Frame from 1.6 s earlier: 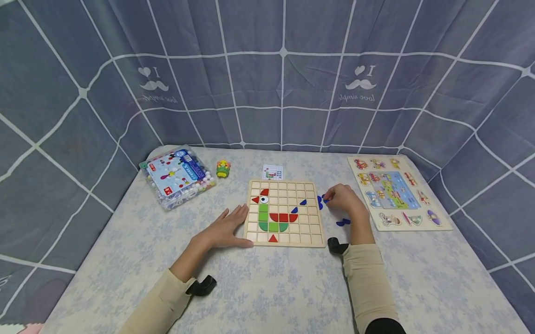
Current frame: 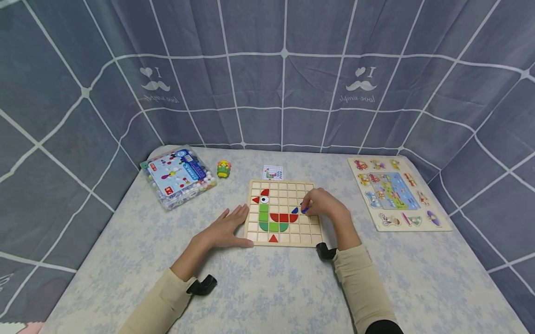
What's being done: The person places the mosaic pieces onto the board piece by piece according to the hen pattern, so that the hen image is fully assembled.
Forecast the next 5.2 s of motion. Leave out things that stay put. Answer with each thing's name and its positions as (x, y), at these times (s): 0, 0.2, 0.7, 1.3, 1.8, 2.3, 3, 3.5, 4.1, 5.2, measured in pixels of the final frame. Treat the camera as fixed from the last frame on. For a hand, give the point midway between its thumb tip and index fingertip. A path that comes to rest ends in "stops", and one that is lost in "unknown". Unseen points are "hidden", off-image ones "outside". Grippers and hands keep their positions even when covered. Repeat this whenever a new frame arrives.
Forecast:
right hand: (302, 214) (301, 215) (301, 215) (303, 212) (317, 205) (320, 206) (322, 211) (322, 212) stops

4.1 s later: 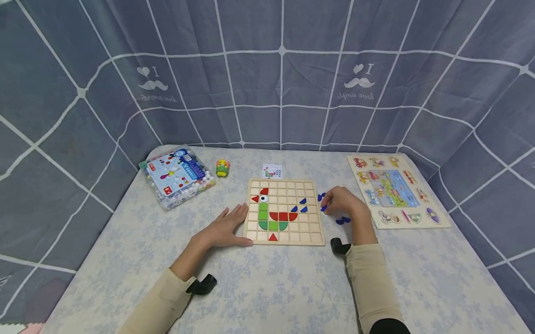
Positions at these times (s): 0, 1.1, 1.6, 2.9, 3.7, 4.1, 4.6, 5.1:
blue semicircle mosaic piece: (324, 209) (327, 210) (327, 210) (305, 218) stops
right hand: (323, 211) (325, 212) (325, 212) (302, 222) (301, 222) (302, 222) (313, 210) (321, 198)

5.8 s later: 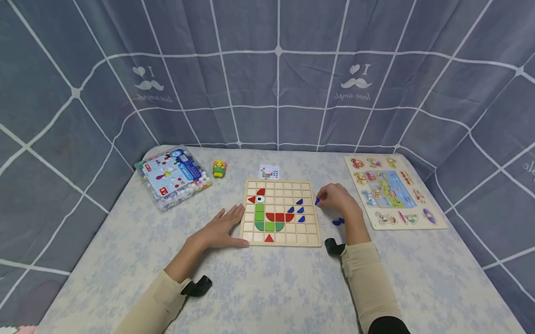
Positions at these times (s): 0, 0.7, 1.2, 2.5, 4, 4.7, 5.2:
blue semicircle mosaic piece: (318, 201) (319, 204) (319, 202) (307, 200) stops
right hand: (316, 204) (317, 207) (317, 206) (306, 203) (305, 203) (313, 201) (318, 196)

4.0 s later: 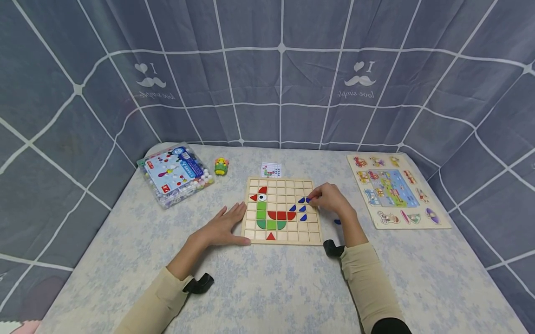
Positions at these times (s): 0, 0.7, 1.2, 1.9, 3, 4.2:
blue semicircle mosaic piece: (323, 194) (323, 194) (324, 194) (326, 195) (327, 198) (309, 208)
right hand: (307, 202) (315, 200) (320, 195) (323, 197) (326, 201) (308, 210)

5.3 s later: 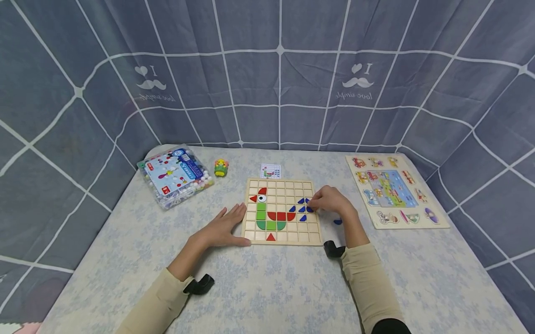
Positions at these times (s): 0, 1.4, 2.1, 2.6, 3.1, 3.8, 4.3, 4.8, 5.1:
blue semicircle mosaic piece: (337, 222) (336, 220) (332, 216) (324, 213) (311, 218) stops
right hand: (307, 206) (334, 222) (331, 219) (322, 217) (310, 220) (309, 221) (309, 221) (314, 219) (335, 216)

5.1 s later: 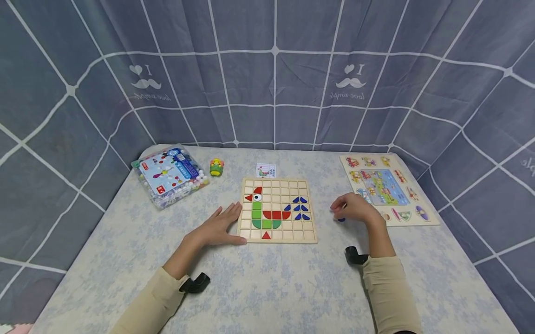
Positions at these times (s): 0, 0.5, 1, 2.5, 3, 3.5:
blue semicircle mosaic piece: (341, 219) (340, 218) (338, 217) (306, 225) stops
right hand: (330, 214) (339, 222) (337, 221) (306, 229) stops

